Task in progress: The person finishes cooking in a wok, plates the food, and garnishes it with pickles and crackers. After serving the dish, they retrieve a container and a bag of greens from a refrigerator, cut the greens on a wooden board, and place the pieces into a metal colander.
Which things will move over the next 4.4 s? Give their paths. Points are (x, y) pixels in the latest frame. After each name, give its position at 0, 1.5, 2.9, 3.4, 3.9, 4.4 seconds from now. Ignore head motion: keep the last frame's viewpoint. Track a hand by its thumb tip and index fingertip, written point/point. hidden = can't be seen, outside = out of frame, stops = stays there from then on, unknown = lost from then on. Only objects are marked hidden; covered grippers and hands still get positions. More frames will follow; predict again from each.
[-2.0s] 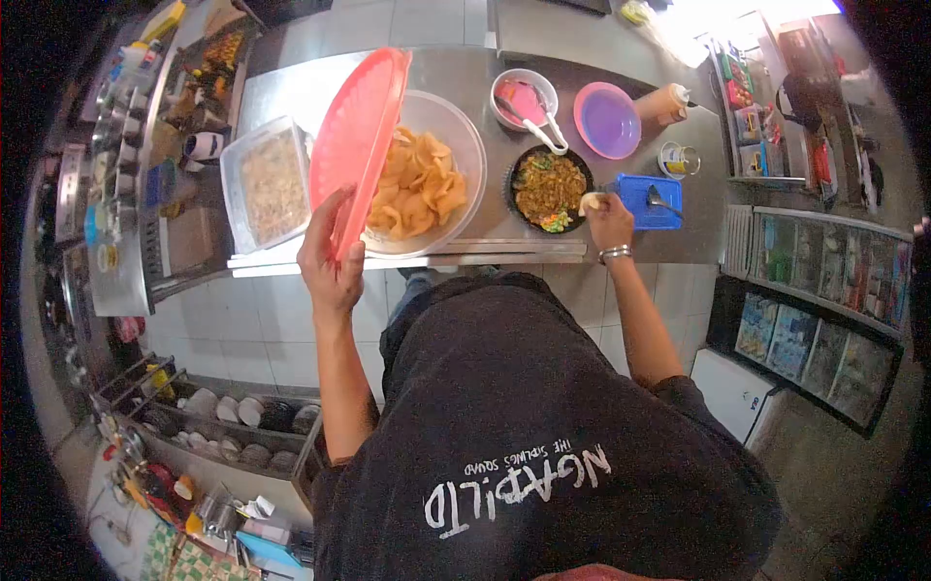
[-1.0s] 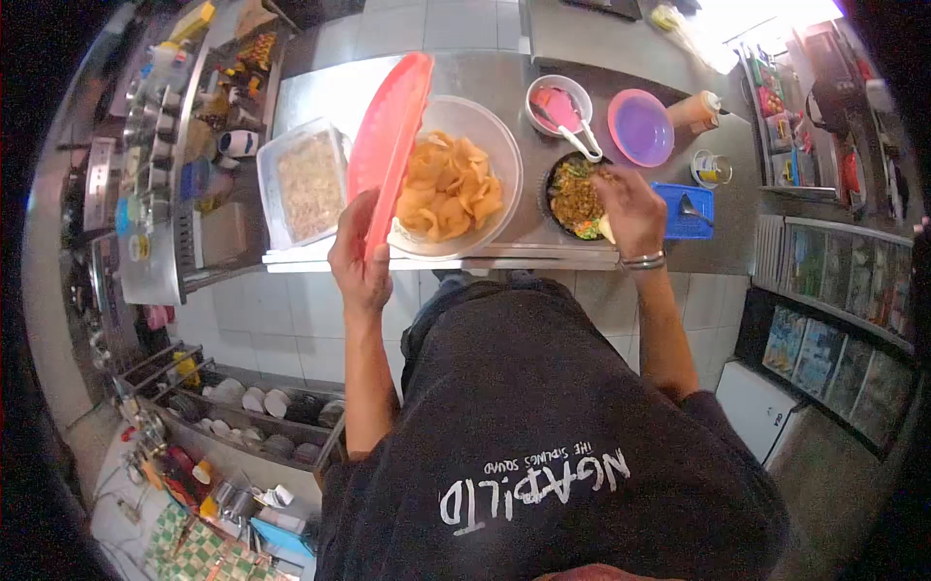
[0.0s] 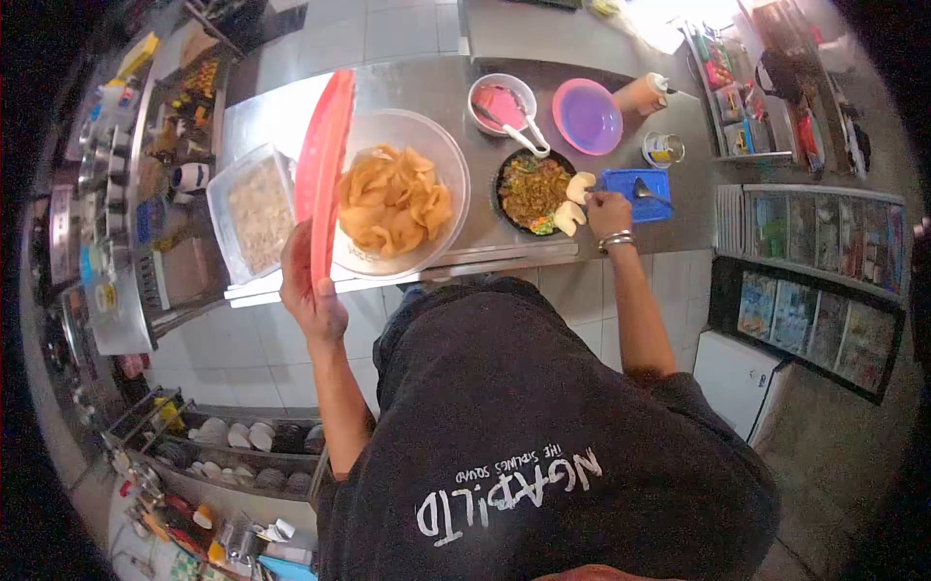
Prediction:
round pink lid: (324, 174) (326, 175) (332, 169) (353, 176) (384, 186) (390, 187)
pale cracker: (580, 186) (572, 206) stops
left hand: (324, 273)/(301, 220) (328, 268)/(301, 210) (336, 269)/(304, 209) (375, 257)/(328, 208) (423, 257)/(390, 216) (445, 177)/(420, 127)
right hand: (587, 191)/(592, 193) (411, 184)/(413, 171) (585, 189)/(585, 176) (579, 182)/(573, 165) (583, 179)/(578, 167) (558, 267)/(573, 278)

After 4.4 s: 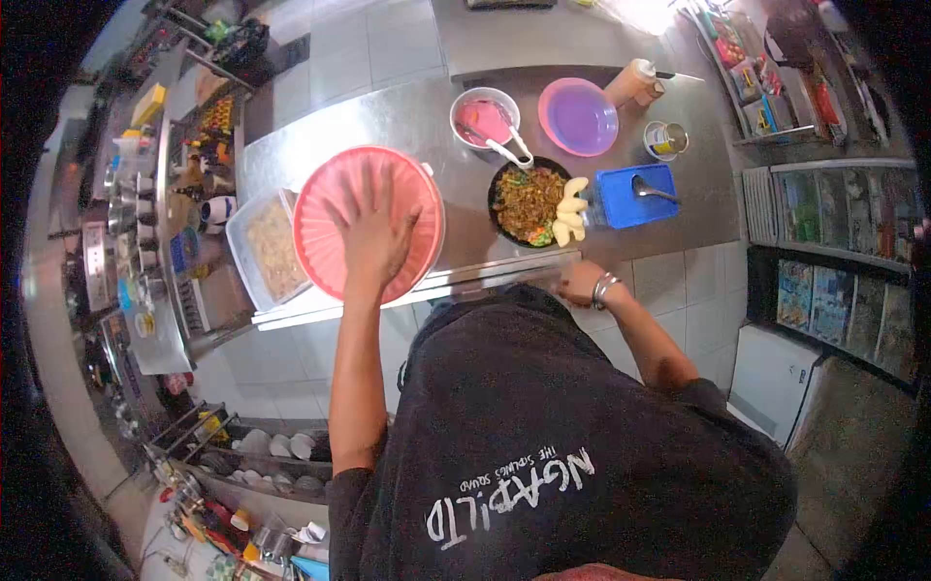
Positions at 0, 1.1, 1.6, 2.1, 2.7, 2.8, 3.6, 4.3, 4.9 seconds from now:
pale cracker: (567, 232) (563, 236) (563, 307) (538, 419) (513, 494) (515, 510) (492, 506) (478, 550) hidden
pale cracker: (572, 211) (565, 215) (558, 277) (518, 386) (469, 464) (476, 477) (474, 466) (440, 560) hidden
pale cracker: (575, 186) (571, 192) (560, 243) (489, 354) (419, 439) (429, 452) (464, 426) (397, 558) hidden
black plate of fried food: (529, 202) (528, 206) (507, 277) (467, 412) (436, 500) (427, 512) (411, 483) outside outside
left hand: (416, 207)/(385, 164) (498, 237)/(485, 211) (483, 321)/(457, 295) (479, 458)/(445, 443) (461, 540)/(428, 526) (447, 554)/(413, 541) outside unknown
right hand: (553, 280)/(572, 289) (583, 186)/(571, 198) (561, 243)/(563, 217) (487, 384)/(468, 343) (331, 451)/(379, 450) (356, 474)/(374, 466) (413, 439)/(398, 433) (358, 571)/(363, 561) outside

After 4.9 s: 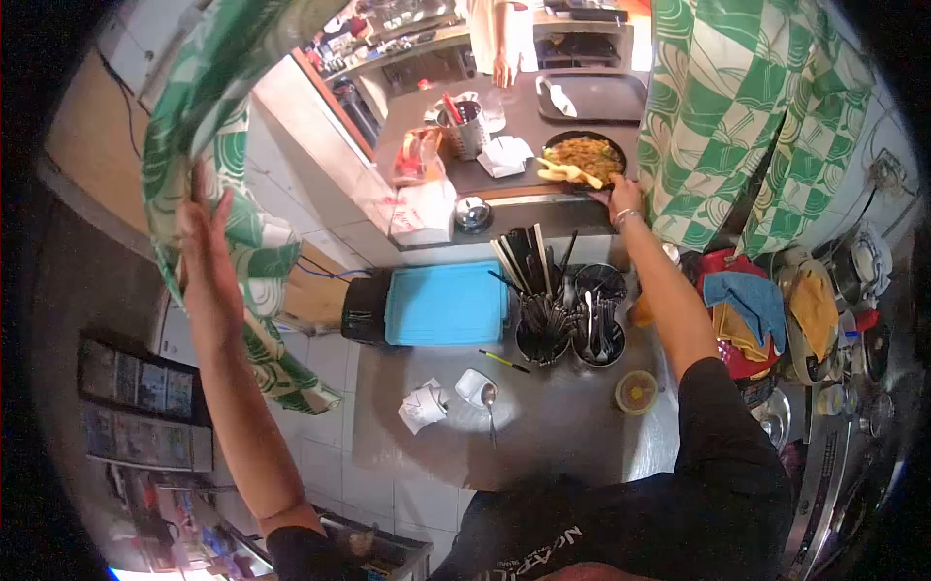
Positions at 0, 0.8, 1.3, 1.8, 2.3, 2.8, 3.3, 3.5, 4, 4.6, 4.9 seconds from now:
green checkered curtain: (211, 182) (444, 170) stops
left hand: (182, 209)/(191, 151) (484, 535)/(519, 506) outside/(407, 575) outside outside (771, 567)/(783, 546) (852, 463)/(849, 465) (868, 421)/(864, 425) (863, 299)/(856, 300) (851, 299)/(854, 289) (828, 387)/(813, 373)
right hand: (614, 170)/(607, 169) (596, 173)/(590, 162) (551, 296)/(552, 289) (591, 573)/(600, 559) outside/(608, 574) outside (665, 568)/(659, 570) (682, 555)/(674, 559) (768, 448)/(765, 450) (763, 148)/(762, 135) (753, 131)/(752, 121)

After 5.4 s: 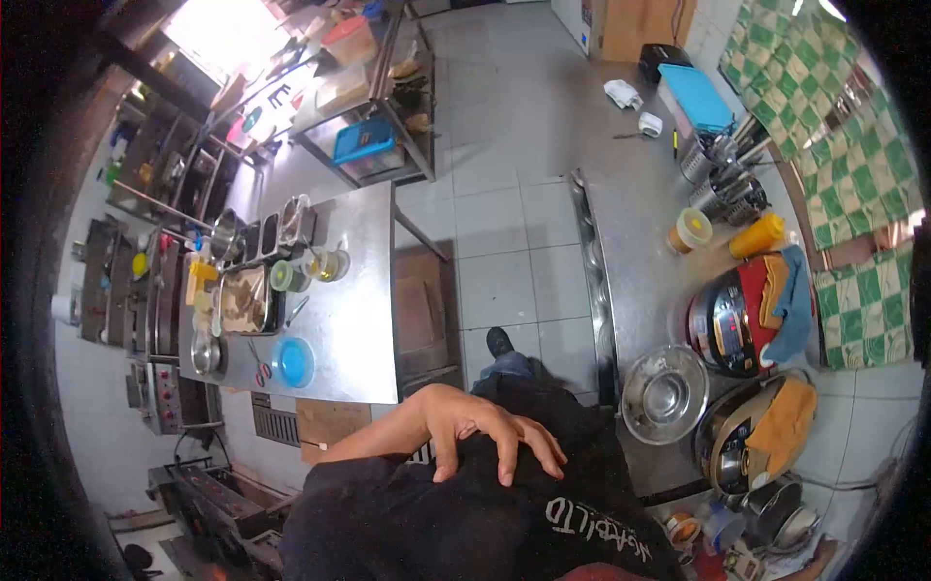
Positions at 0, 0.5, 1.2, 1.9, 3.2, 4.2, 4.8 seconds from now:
round pink lid: (345, 32) (345, 32) (345, 32) (345, 32) (340, 53) (343, 31) (342, 31)
left hand: (427, 476)/(502, 484) (293, 205)/(370, 216) (400, 109)/(411, 123) (325, 49)/(329, 59) (321, 68)/(317, 79) (322, 47)/(321, 53) (326, 52)/(323, 58)
right hand: (828, 527)/(828, 535) (588, 341)/(595, 333) (444, 4)/(471, 19) outside outside (355, 21)/(351, 21) (356, 28)/(344, 28)

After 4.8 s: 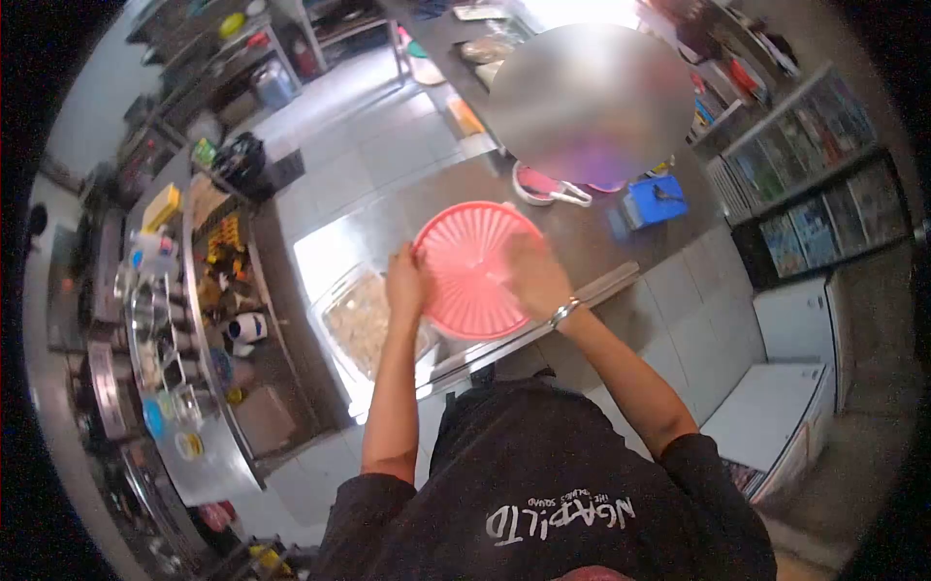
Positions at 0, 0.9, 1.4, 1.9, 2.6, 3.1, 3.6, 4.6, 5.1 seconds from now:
round pink lid: (479, 269) (483, 272) (500, 259) stops
blue lidded container: (656, 200) (656, 200) (656, 200) (656, 200) (656, 200) (655, 213) (649, 218) (648, 215) (665, 212)
left hand: (423, 248)/(413, 245) (473, 282)/(479, 257) (652, 251)/(638, 260) (618, 210)/(597, 213) (597, 230)/(590, 237) (645, 231)/(642, 241) (633, 236)/(635, 245) (644, 239)/(639, 244) (661, 238)/(655, 238)
right hand: (518, 274)/(512, 239) (611, 374)/(598, 338) (811, 451)/(809, 426) (859, 381)/(846, 376) (870, 262)/(860, 259) (869, 237)/(859, 238) (770, 267)/(769, 273) (735, 332)/(733, 341) (751, 244)/(747, 245)

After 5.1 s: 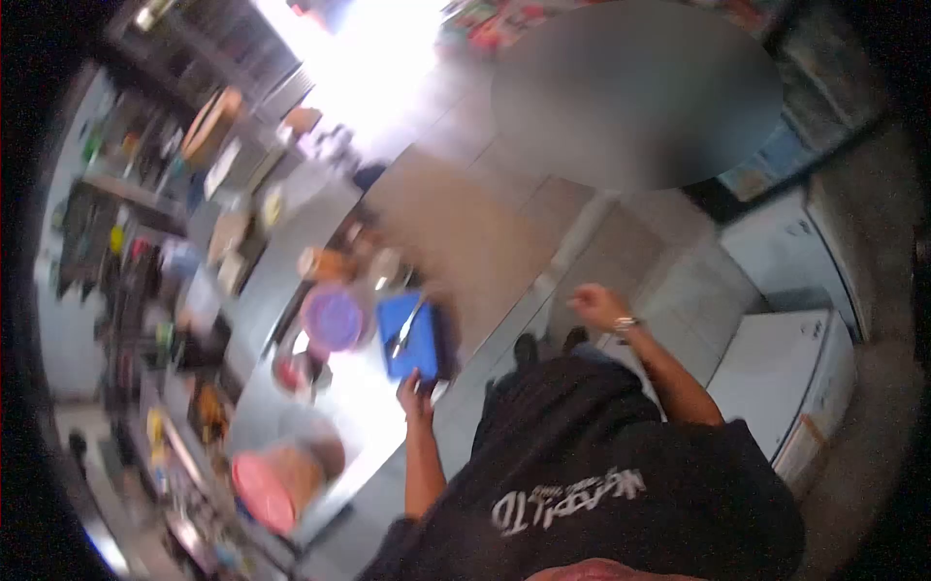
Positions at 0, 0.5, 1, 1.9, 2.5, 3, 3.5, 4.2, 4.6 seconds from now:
blue lidded container: (407, 337) (409, 331) (458, 276) (526, 95) (417, 48) (362, 26) (300, 42) (247, 67) (225, 63)
metal spoon: (406, 328) (407, 321) (462, 262) (529, 80) (423, 37) (364, 20) (300, 36) (247, 62) (225, 58)
left hand: (417, 369)/(415, 368) (412, 366)/(414, 363) (456, 320)/(453, 323) (526, 141)/(525, 145) (425, 80)/(427, 83) (370, 45)/(372, 48) (314, 54)/(311, 57) (265, 73)/(261, 74) (240, 67)/(237, 68)
right hand: (573, 299)/(576, 295) (532, 299)/(538, 289) (643, 329)/(638, 342) (542, 92)/(533, 87) (433, 43)/(424, 45) (362, 7)/(348, 5) outside (210, 30)/(206, 26) (191, 38)/(194, 37)

